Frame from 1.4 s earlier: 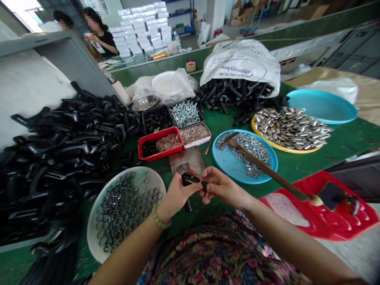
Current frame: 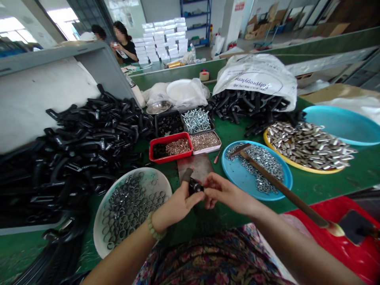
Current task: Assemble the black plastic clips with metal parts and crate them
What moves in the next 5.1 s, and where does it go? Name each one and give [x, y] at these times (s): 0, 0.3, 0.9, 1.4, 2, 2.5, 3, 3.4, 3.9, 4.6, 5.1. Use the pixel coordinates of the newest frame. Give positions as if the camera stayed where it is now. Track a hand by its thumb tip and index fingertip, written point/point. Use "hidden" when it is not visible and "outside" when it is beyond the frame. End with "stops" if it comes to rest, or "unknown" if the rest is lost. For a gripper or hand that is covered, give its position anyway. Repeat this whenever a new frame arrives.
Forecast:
black plastic clip handle: [195, 186] [201, 173] [199, 173] [198, 174] [199, 173] [199, 174] [198, 167] [191, 166] [189, 168] stops
wooden-handled hammer: [273, 180] [273, 180] [273, 180] [273, 180] [259, 172] [210, 162] [292, 182] [280, 173] stops
shiny metal cap: hidden hidden hidden hidden hidden hidden hidden [288, 130] [220, 157] [191, 162] [194, 163]
left hand: [199, 188]/[198, 171] [200, 181]/[204, 166] [199, 181]/[197, 164] [198, 182]/[196, 166] [198, 181]/[195, 167] [198, 181]/[194, 164] [197, 170]/[200, 165] [193, 153]/[187, 148] [197, 159]/[187, 152] [199, 169]/[187, 152] [198, 169]/[189, 150]
right hand: [203, 182]/[204, 181] [179, 144]/[180, 145] [177, 144]/[178, 144] [201, 160]/[200, 160] [219, 163]/[220, 155] [217, 170]/[210, 161] [256, 156]/[256, 149] [280, 135]/[283, 132] [222, 159]/[219, 155] [198, 161]/[193, 151] [197, 164]/[198, 161]

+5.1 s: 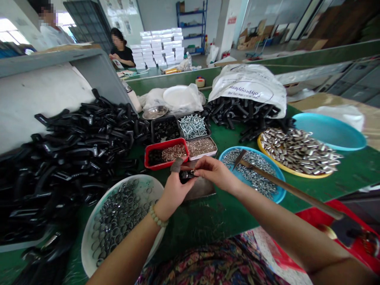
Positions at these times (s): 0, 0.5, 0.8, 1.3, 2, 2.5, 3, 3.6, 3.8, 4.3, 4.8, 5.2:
black plastic clip handle: [186, 177] [197, 179] [186, 181] [189, 190] [185, 204] [183, 211] [183, 211] [185, 190] [185, 190] [185, 190] [185, 190] [189, 187]
shiny metal cap: [192, 172] [191, 162] [181, 175] [178, 168] [181, 176] [187, 179] [188, 178] [197, 180] stops
black plastic hooked clip handle: hidden hidden hidden [253, 103] [204, 174] [217, 203] [203, 205] [185, 177] [185, 177] [185, 177] [185, 177] [190, 176]
left hand: [195, 177]/[186, 157] [197, 168]/[198, 166] [185, 178]/[183, 177] [183, 170]/[184, 175] [185, 182]/[186, 181] [190, 187]/[189, 187] [188, 184]/[186, 185] [170, 153]/[171, 153] [170, 150]/[171, 150] [168, 150]/[167, 151] [184, 175]/[184, 174] [187, 178]/[186, 178]
right hand: [195, 173]/[196, 170] [202, 144]/[198, 141] [228, 125]/[223, 126] [263, 102]/[255, 102] [193, 162]/[194, 164] [197, 173]/[200, 187] [196, 170]/[191, 182] [176, 150]/[177, 149] [185, 154]/[181, 151] [212, 182]/[202, 183] [201, 172]/[202, 176] [202, 179]/[199, 173]

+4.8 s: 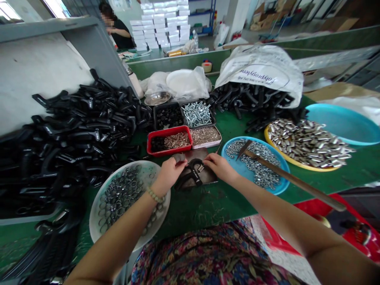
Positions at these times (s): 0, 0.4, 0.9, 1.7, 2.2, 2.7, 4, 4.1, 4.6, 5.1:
black plastic clip handle: [187, 177] [191, 175] [195, 176] [192, 175] [193, 174] [194, 174] [189, 166] stops
wooden-handled hammer: [281, 173] [281, 173] [247, 149] [200, 163] [206, 161] [240, 150] [255, 170] stops
shiny metal cap: [200, 169] [199, 168] [201, 168] [200, 169] [199, 168] [201, 166] [197, 160] stops
black plastic hooked clip handle: [192, 164] [192, 164] [194, 163] [190, 166] [189, 164] [190, 163] [204, 179] stops
left hand: [186, 163]/[187, 162] [189, 166]/[189, 166] [192, 174]/[193, 168] [189, 179]/[188, 162] [189, 179]/[183, 156] [188, 180]/[194, 170] [193, 182]/[195, 171] stops
right hand: [204, 161]/[205, 164] [204, 168]/[202, 161] [250, 157]/[251, 152] [205, 166]/[205, 165] [213, 166]/[213, 166] [242, 154]/[243, 151] [203, 158]/[204, 158] [202, 160]/[202, 159] [204, 162]/[204, 161] [195, 146]/[199, 150]

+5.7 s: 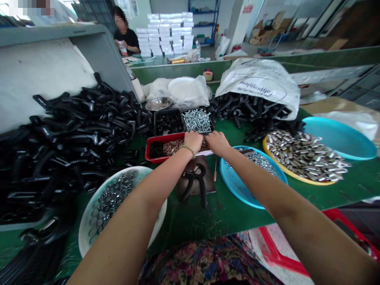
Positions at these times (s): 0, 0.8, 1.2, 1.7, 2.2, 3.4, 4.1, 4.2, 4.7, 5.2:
black plastic clip handle: [188, 184] [189, 185] [193, 175] [193, 176] [193, 176] [193, 175] [189, 184] stops
wooden-handled hammer: [248, 152] [248, 152] [248, 152] [248, 152] [248, 152] [218, 164] [209, 178] [216, 175] [232, 174] [233, 176]
left hand: [202, 139]/[200, 141] [193, 174]/[193, 174] [193, 178]/[193, 178] [194, 183]/[194, 181] [195, 183]/[193, 182] [194, 183]/[192, 184] [193, 145]/[190, 147] [198, 141]/[196, 144] [203, 141]/[202, 143] [202, 151]/[203, 151]
right hand: [207, 141]/[208, 142] [206, 140]/[205, 140] [209, 156]/[206, 155] [201, 162]/[199, 163] [203, 168]/[199, 168] [220, 175]/[215, 162] [217, 191]/[211, 178] [222, 187]/[216, 173] [236, 184]/[232, 172] [236, 186]/[232, 176]

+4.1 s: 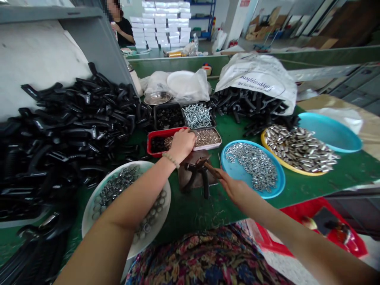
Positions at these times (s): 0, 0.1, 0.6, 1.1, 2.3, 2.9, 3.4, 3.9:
wooden-handled hammer: [214, 171] [222, 168] [238, 167] [238, 169] [224, 172] [232, 167] [273, 181] [273, 181]
left hand: [198, 139]/[194, 141] [201, 136]/[200, 138] [207, 135]/[205, 138] [207, 145]/[207, 145] [200, 180]/[199, 171] [178, 166]/[178, 162] [165, 138]/[167, 140] [166, 140]/[167, 142]
right hand: [223, 183]/[216, 172] [228, 179]/[221, 167] [241, 176]/[236, 165] [241, 178]/[236, 169] [232, 185]/[226, 172] [238, 176]/[233, 164] unknown

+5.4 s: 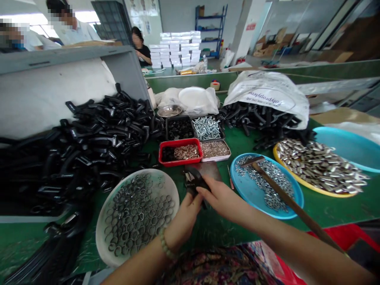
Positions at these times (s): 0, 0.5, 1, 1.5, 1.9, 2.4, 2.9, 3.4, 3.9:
black plastic clip handle: [191, 182] [19, 258] hidden hidden hidden hidden hidden hidden hidden
shiny metal cap: [189, 176] [19, 243] hidden hidden hidden hidden hidden hidden hidden
black plastic hooked clip handle: [201, 184] [38, 262] hidden hidden hidden hidden hidden hidden hidden
silver bolt: hidden hidden [203, 141] [226, 171] [209, 173] [207, 190] [193, 202] [204, 200] [272, 199]
small black plastic knob: hidden hidden hidden [180, 128] [203, 167] [202, 194] [190, 202] [232, 201] [277, 200]
left hand: [197, 195]/[202, 192] [15, 262]/[12, 273] [114, 171]/[114, 168] [183, 134]/[183, 131] [204, 165]/[204, 163] [205, 195]/[204, 187] [185, 200]/[184, 191] [197, 190]/[192, 184] [250, 175]/[250, 177]

